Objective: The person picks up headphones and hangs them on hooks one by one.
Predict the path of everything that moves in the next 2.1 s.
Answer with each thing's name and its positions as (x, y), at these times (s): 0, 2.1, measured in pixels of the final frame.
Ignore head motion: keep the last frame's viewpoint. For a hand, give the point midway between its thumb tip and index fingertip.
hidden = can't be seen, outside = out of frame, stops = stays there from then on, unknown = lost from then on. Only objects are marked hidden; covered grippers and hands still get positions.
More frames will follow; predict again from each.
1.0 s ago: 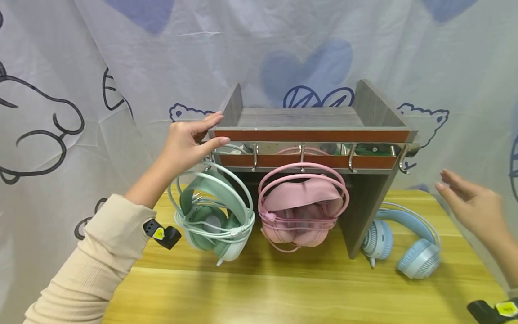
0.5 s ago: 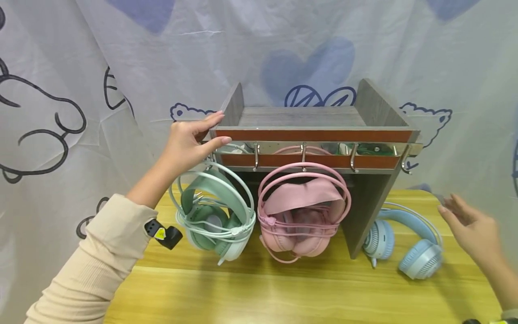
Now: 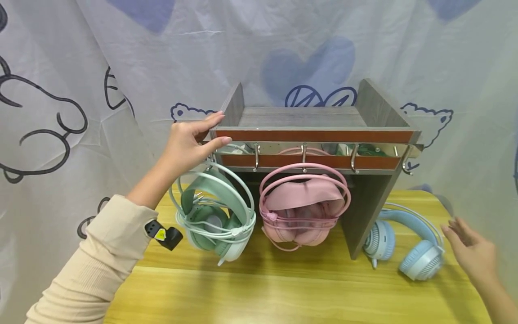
right hand: (440, 219) (421, 253)

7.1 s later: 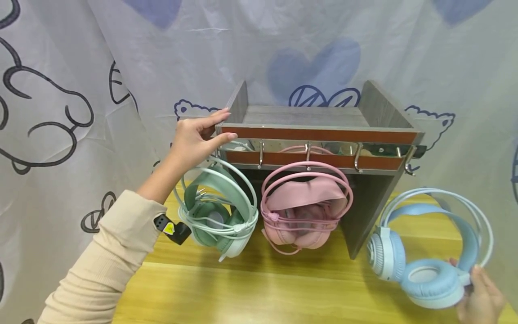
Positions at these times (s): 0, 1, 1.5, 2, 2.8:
light blue headphones: (429, 250) (437, 253) (451, 250) (434, 242) (408, 231)
right hand: (458, 258) (466, 258) (476, 252) unknown

